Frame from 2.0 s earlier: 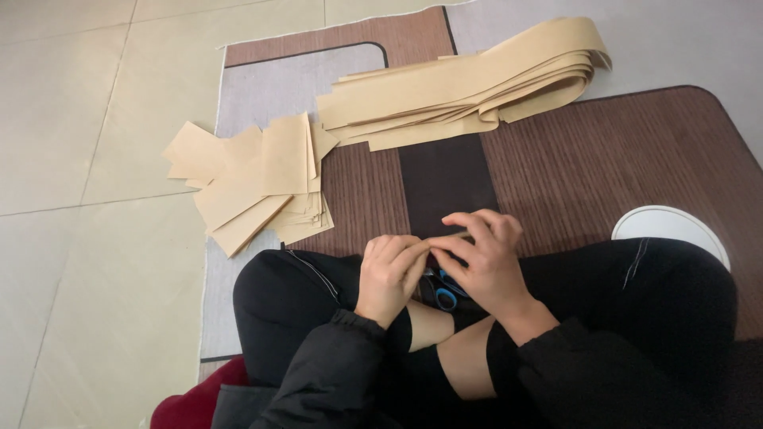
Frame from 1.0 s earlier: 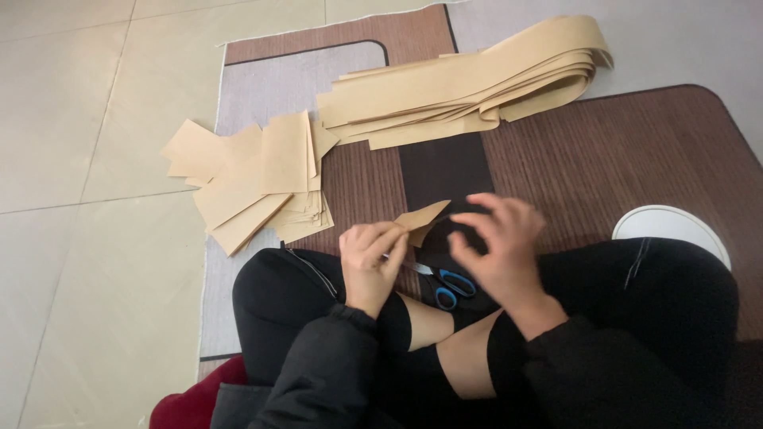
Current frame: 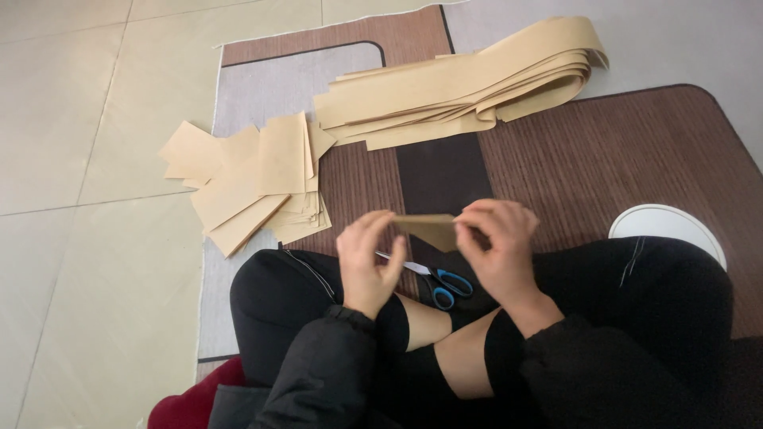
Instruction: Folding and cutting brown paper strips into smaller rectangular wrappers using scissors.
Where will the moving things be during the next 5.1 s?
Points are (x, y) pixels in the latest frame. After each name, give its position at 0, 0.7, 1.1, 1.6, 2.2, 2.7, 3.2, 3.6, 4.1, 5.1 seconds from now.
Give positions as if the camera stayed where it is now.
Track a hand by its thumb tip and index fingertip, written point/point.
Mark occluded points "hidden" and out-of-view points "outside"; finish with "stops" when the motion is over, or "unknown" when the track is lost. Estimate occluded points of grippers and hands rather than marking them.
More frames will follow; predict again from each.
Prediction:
creased brown paper strip: (430, 229) (447, 222) (436, 243) (467, 229) (443, 248) (417, 207) (434, 212) (439, 237) (406, 222) (379, 219)
left hand: (400, 238)/(396, 217) (380, 234)/(390, 242) (404, 239)/(407, 219) (372, 233)/(382, 228) (405, 242)/(414, 234) (357, 225)/(357, 215) (399, 239)/(385, 209) (453, 311)/(451, 261) (410, 236)/(411, 242) (390, 235)/(376, 231)
right hand: (458, 226)/(457, 225) (479, 212)/(475, 215) (454, 230)/(450, 230) (501, 213)/(498, 211) (458, 231)/(456, 227) (472, 220)/(474, 215) (470, 218)/(466, 227) (470, 215)/(455, 229) (493, 202)/(492, 202) (449, 298)/(445, 280)

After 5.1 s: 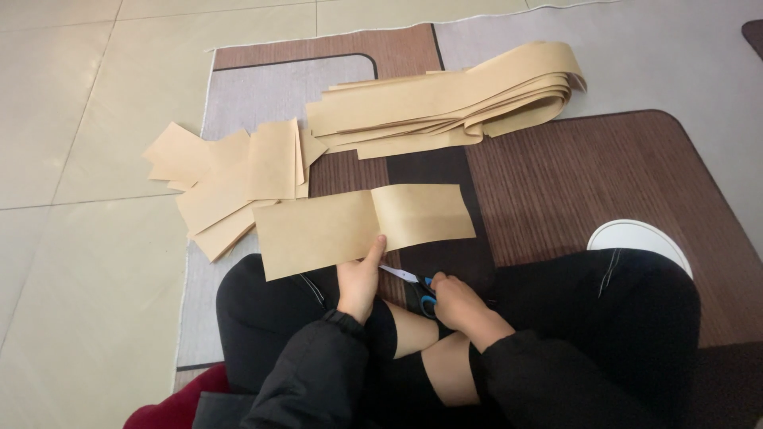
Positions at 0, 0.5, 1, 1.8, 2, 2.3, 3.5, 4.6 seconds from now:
creased brown paper strip: (374, 224) (368, 222) (363, 211) (383, 219) (390, 218) (391, 218) (389, 218) (384, 220)
black and blue scissors: (421, 284) (419, 277) (406, 305) (407, 282) stops
left hand: (385, 240)/(371, 236) (377, 235)/(374, 238) (360, 233)/(364, 235) (383, 244)/(390, 243) (389, 245)/(393, 250) (390, 246)/(394, 248) (391, 245)/(396, 255) (375, 239)/(391, 233)
right hand: (439, 305)/(435, 286) (428, 304)/(432, 271) (408, 319)/(404, 302) (414, 292)/(403, 298) (414, 291)/(401, 297) (415, 288)/(401, 294) (413, 288)/(401, 293) (411, 293)/(400, 293)

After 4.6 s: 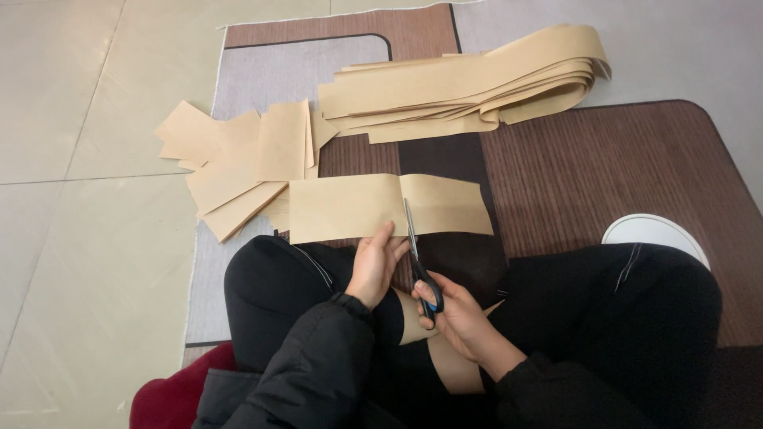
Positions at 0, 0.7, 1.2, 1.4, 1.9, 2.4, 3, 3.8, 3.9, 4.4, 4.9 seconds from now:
creased brown paper strip: (397, 206) (393, 207) (393, 207) (393, 207) (395, 210) (380, 214) (392, 214) (393, 215) (395, 216) stops
left hand: (387, 225)/(403, 220) (385, 226)/(401, 217) (386, 226)/(401, 215) (386, 227)/(397, 215) (389, 230)/(401, 221) (382, 223)/(390, 208) (382, 224)/(398, 216) (384, 225)/(398, 215) (387, 226)/(398, 216) (389, 228)/(400, 218) (391, 229)/(404, 223)

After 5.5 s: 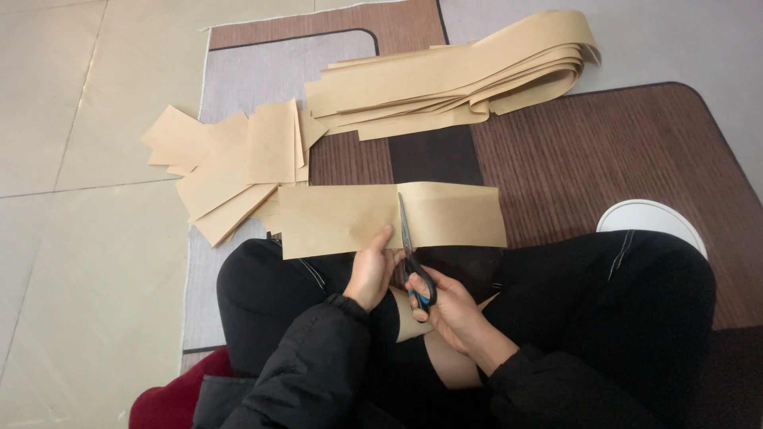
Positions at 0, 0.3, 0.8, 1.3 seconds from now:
left hand: (387, 229)/(399, 224) (387, 231)/(400, 228) (399, 227)/(392, 223) (403, 233)/(396, 229)

